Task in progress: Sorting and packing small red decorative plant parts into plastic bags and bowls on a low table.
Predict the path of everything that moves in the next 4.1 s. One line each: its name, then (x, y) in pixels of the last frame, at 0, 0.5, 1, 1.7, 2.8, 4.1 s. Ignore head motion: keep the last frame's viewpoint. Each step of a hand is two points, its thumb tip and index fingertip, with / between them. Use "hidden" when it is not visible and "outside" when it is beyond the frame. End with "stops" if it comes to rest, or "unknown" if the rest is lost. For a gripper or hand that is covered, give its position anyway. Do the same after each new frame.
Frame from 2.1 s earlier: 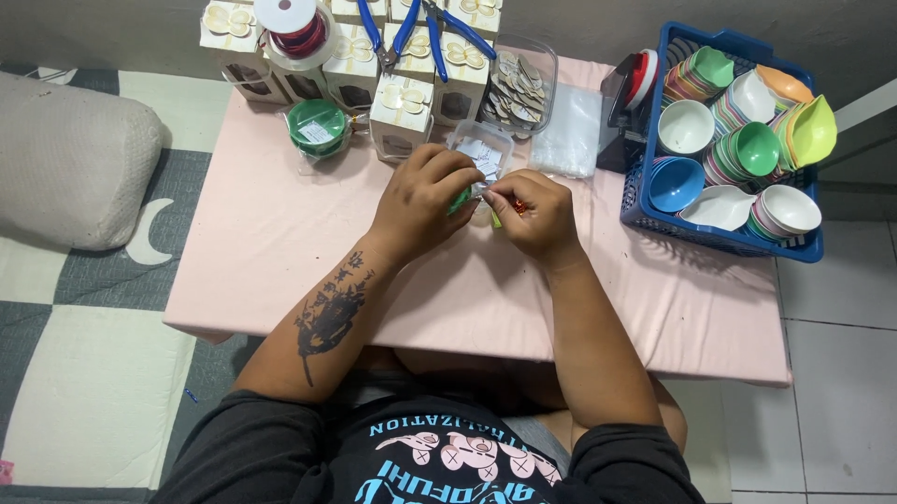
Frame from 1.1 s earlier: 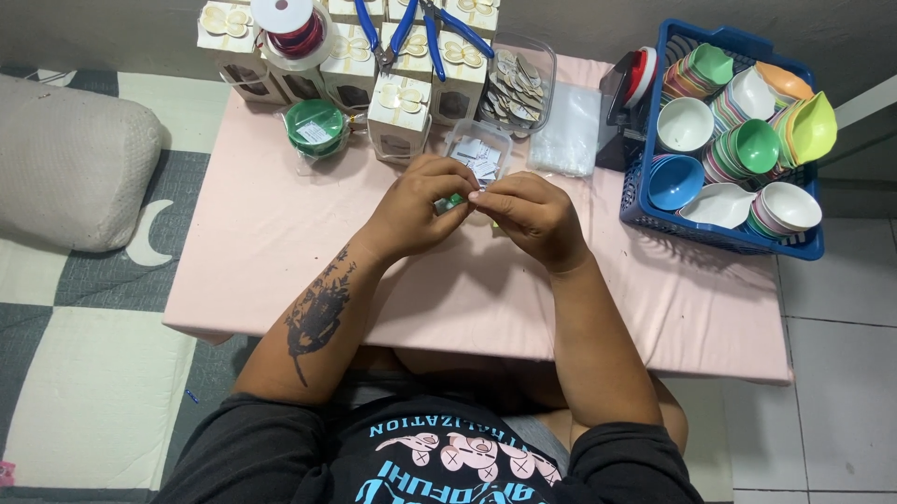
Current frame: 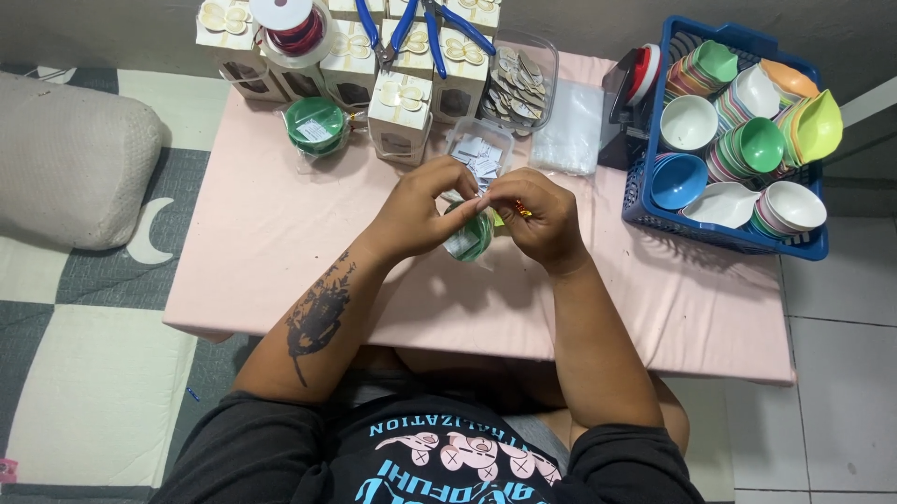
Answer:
green bowl wrapped in clear plastic: (467, 232) (455, 221) (462, 221) (457, 214) (463, 214) (460, 226)
left hand: (483, 204)/(472, 202) (479, 207)/(482, 201) (484, 202)/(489, 201) (470, 188)/(478, 190) (479, 193)/(483, 192) (482, 192)/(488, 197)
right hand: (487, 194)/(482, 197) (483, 194)/(482, 195) (492, 193)/(490, 187) (553, 160)/(554, 153) (529, 188)/(528, 183) (498, 188)/(499, 183)

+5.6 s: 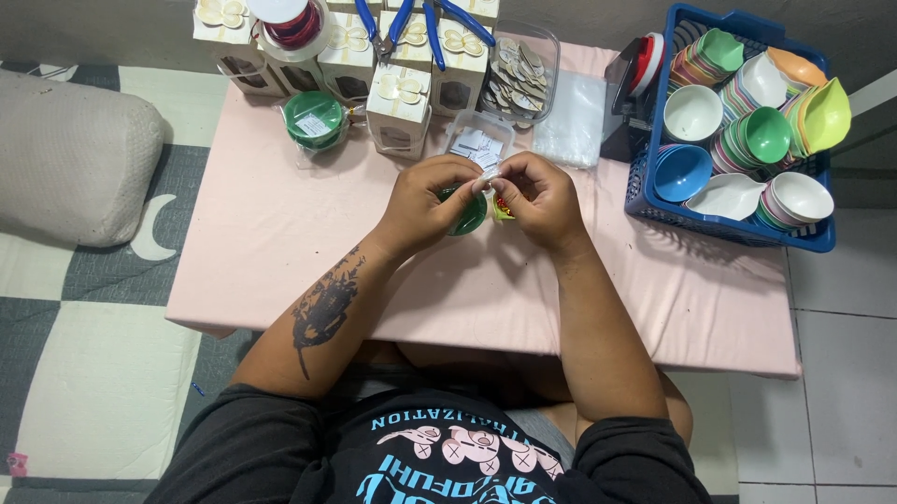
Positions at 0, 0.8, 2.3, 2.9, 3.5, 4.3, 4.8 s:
left hand: (480, 183)/(487, 183) (476, 177)/(483, 177) (478, 176)/(483, 178) (479, 180)/(486, 165) (484, 182)/(491, 172) (486, 186)/(485, 176) (482, 174)/(481, 170)
right hand: (492, 184)/(495, 180) (501, 173)/(501, 174) (479, 182)/(489, 156) (488, 181)/(493, 170) (491, 175)/(498, 166) (488, 182)/(495, 169) (486, 180)/(492, 161)

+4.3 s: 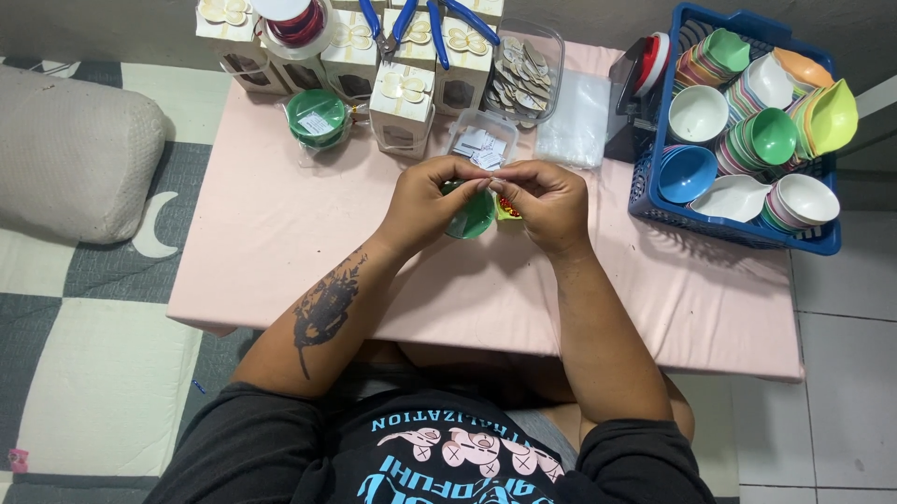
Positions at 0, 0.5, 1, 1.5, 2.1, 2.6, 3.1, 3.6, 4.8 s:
green bowl wrapped in clear plastic: (469, 211) (467, 214) (462, 215) (457, 222) (456, 227) (457, 227) (457, 220) (456, 220) (470, 205)
left hand: (489, 186)/(488, 177) (484, 174)/(484, 170) (491, 181)/(490, 178) (483, 191)/(484, 190) (486, 200)/(487, 199) (487, 201)/(485, 194) (484, 188)/(484, 180) stops
right hand: (490, 182)/(498, 169) (488, 181)/(495, 161) (490, 183)/(493, 171) (490, 191)/(486, 173) (489, 190)/(487, 187) (491, 188)/(491, 185) (485, 190)/(492, 168) stops

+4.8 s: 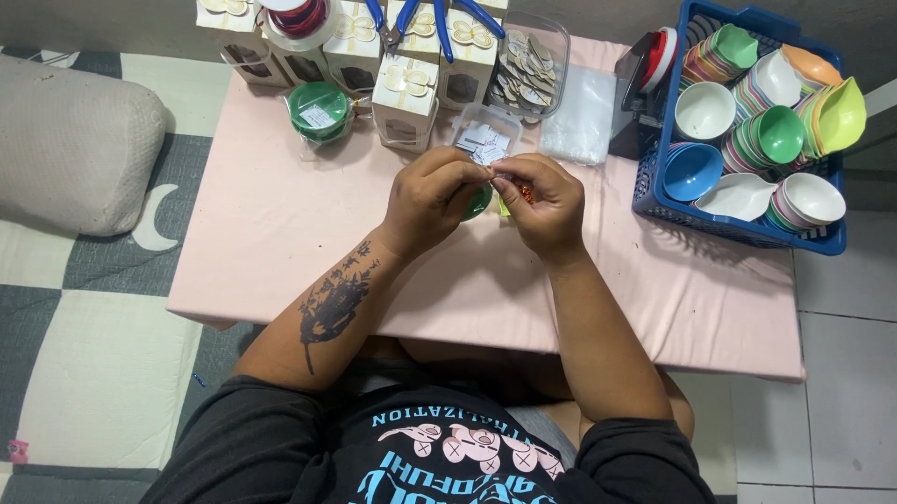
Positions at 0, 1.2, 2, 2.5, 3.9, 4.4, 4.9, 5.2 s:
green bowl wrapped in clear plastic: (474, 200) (472, 193) (470, 208) (487, 198) (489, 180) (495, 183) (466, 188) (313, 97)
left hand: (481, 174)/(487, 179) (484, 168)/(488, 170) (486, 177)/(486, 174) (497, 202)/(501, 144) (483, 177)/(487, 143) (508, 223)/(496, 131) (481, 219)/(460, 161) (341, 121)/(296, 66)
right hand: (494, 176)/(496, 162) (493, 178)/(494, 165) (490, 186)/(496, 174) (519, 161)/(512, 167) (531, 162)/(524, 185) (535, 157)/(531, 187) (543, 156)/(522, 166) (531, 163)/(519, 163)

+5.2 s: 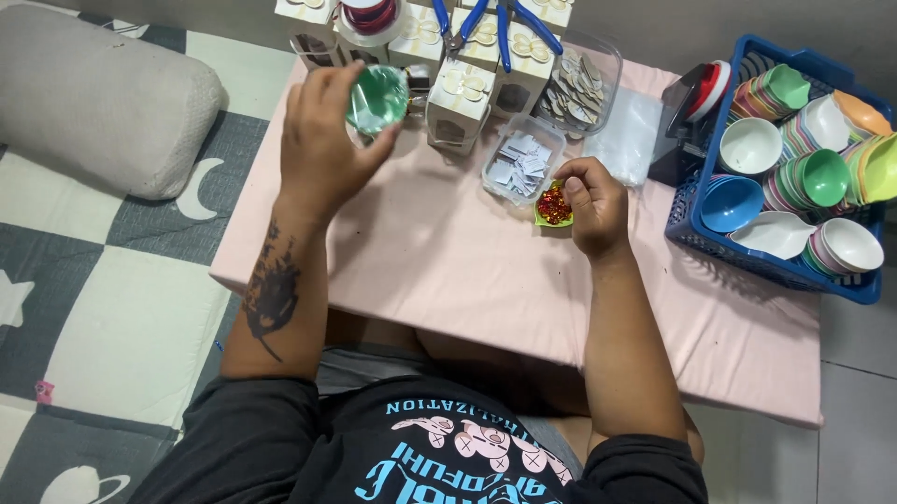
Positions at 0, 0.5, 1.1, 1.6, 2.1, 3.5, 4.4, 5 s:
empty clear plastic bag: hidden hidden hidden hidden (624, 139) (624, 139) (621, 158) (550, 165)
left hand: (397, 122)/(364, 68) (373, 118)/(378, 83) (378, 126)/(389, 101) (378, 122)/(388, 101) (365, 102)/(382, 93) (513, 182)/(517, 189) (520, 183)/(521, 190) (518, 165)/(519, 141)
right hand: (572, 180)/(559, 179) (558, 189)/(550, 183) (553, 194)/(548, 185) (573, 181)/(565, 176) (634, 175)/(624, 162) (612, 174)/(605, 167) (651, 159)/(641, 158) (586, 160)/(615, 150)

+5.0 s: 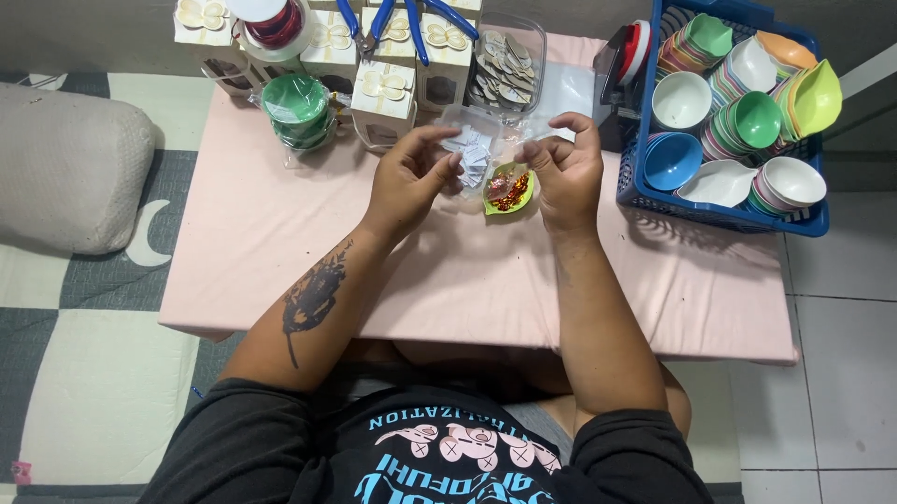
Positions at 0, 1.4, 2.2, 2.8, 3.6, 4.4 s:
empty clear plastic bag: (491, 151) (462, 163) (459, 158) (449, 154) (449, 143) (450, 144)
left hand: (457, 156)/(455, 131) (433, 141)/(442, 137) (416, 135)/(450, 106) (411, 131)/(441, 100) (444, 146)/(470, 137) (443, 147)/(470, 140)
right hand: (525, 140)/(553, 126) (497, 169)/(473, 158) (499, 182)/(482, 133) (449, 225)/(438, 184) (670, 142)/(693, 117) (698, 158)/(707, 149)

